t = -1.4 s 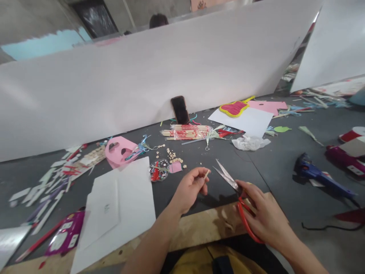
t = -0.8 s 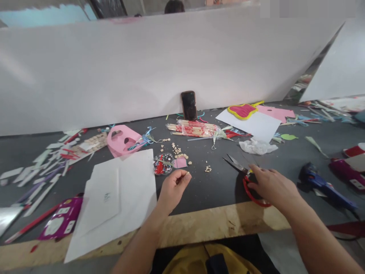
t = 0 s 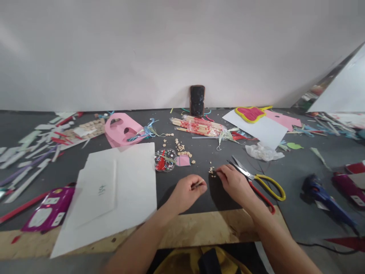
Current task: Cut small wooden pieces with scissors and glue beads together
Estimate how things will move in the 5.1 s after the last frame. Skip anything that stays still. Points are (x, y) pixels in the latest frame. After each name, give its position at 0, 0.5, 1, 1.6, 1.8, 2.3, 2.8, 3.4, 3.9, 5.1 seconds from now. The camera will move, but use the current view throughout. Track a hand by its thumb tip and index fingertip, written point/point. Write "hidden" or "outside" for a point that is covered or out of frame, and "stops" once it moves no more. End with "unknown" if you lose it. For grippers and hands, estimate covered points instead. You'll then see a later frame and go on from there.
short wooden stick: (199, 184) (202, 189) (203, 191) (205, 191) (204, 191) (201, 185) (191, 175) stops
left hand: (205, 185)/(203, 188) (211, 191)/(204, 198) (213, 193)/(203, 200) (214, 195)/(207, 201) (213, 195)/(205, 200) (206, 192)/(207, 191) (199, 180)/(199, 176) (200, 180)/(200, 178) (199, 180)/(200, 173) (199, 179)/(199, 175)
right hand: (220, 171)/(217, 173) (221, 164)/(216, 161) (194, 160)/(196, 161) (189, 158)/(193, 160) (192, 155)/(196, 154) (226, 157)/(228, 163) (216, 167)/(214, 169) (218, 166)/(215, 167) (215, 169)/(214, 171) (215, 166)/(211, 167)

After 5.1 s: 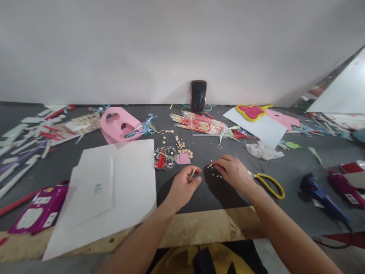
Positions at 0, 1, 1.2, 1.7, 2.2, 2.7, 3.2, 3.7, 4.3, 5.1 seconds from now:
short wooden stick: (193, 174) (193, 173) (194, 174) (194, 174) (193, 173) (193, 174) (194, 174) (193, 173) (194, 172) (237, 198)
left hand: (201, 178)/(201, 173) (200, 178)/(201, 174) (200, 179)/(201, 175) (201, 179)/(202, 175) (199, 178)/(201, 174) (200, 179)/(201, 175) (200, 178)/(201, 175) (200, 179)/(201, 174) (201, 178)/(202, 174) (210, 183)/(214, 176)
right hand: (217, 164)/(212, 165) (217, 163)/(218, 165) (222, 169)/(223, 172) (228, 168)/(223, 169) (218, 161)/(210, 159) (220, 167)/(216, 170) (214, 165)/(212, 167) (216, 151)/(213, 154) (199, 132)/(195, 132) (248, 196)/(244, 200)

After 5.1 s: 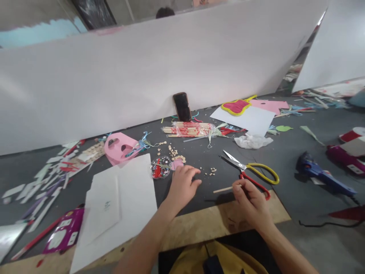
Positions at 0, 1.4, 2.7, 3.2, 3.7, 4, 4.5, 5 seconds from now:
scissors with red and yellow handles: (251, 170) (251, 170) (230, 197) (228, 204) (224, 205) stops
short wooden stick: (225, 190) (210, 194) (196, 189) (200, 188) (198, 192) (198, 192) (199, 193) (199, 196)
left hand: (200, 181)/(203, 174) (210, 195)/(214, 195) (198, 188)/(199, 190) (205, 187)/(207, 188) (205, 191)/(205, 195) (205, 191)/(206, 195) (206, 193)/(206, 193) (207, 195)/(207, 198)
right hand: (234, 185)/(232, 190) (241, 183)/(238, 176) (231, 207)/(226, 187) (225, 217)/(224, 194) (221, 220)/(217, 193) (220, 215)/(216, 192) (221, 212)/(217, 192) (221, 217)/(216, 191)

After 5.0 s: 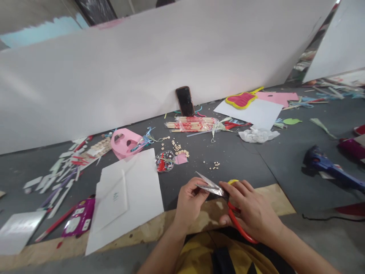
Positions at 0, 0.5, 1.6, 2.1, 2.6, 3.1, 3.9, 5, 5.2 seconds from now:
left hand: (210, 187)/(210, 190) (212, 187)/(211, 190) (213, 188)/(213, 192) (209, 186)/(209, 187) (212, 187)/(212, 189) (212, 187)/(211, 189) (210, 185)/(213, 191) (213, 192)/(218, 194) (213, 194)/(218, 196)
right hand: (224, 208)/(220, 183) (223, 204)/(220, 185) (225, 200)/(221, 188) (224, 205)/(220, 183) (224, 199)/(221, 187) (224, 201)/(220, 186) (222, 200)/(219, 184) (219, 204)/(217, 181) (220, 204)/(218, 182)

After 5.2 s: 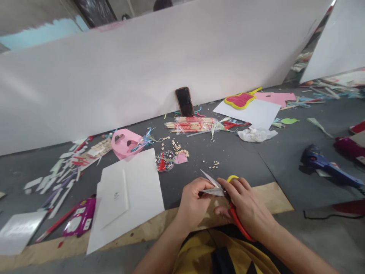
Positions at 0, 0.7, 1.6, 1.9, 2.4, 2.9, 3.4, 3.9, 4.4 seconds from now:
left hand: (212, 192)/(218, 194) (218, 191)/(217, 195) (221, 192)/(220, 197) (218, 191)/(216, 192) (215, 191)/(218, 195) (217, 187)/(216, 192) (214, 188)/(214, 190) (215, 188)/(215, 194) (213, 186)/(212, 188)
right hand: (220, 202)/(218, 180) (227, 197)/(231, 186) (225, 201)/(235, 196) (225, 200)/(233, 190) (229, 201)/(231, 185) (225, 198)/(235, 194) (226, 198)/(231, 190) stops

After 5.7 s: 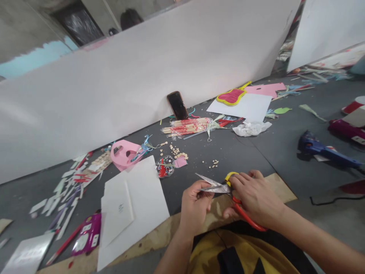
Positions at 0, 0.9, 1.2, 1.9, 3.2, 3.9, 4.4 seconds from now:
left hand: (214, 187)/(215, 193) (212, 185)/(212, 187) (214, 185)/(214, 189) (208, 183)/(210, 186) (210, 184)/(213, 191) (209, 182)/(211, 187) (212, 183)/(213, 187)
right hand: (228, 200)/(232, 190) (229, 197)/(231, 186) (225, 195)/(232, 188) (222, 194)/(234, 194) (222, 195)/(235, 197) (227, 197)/(231, 185) (223, 193)/(231, 190)

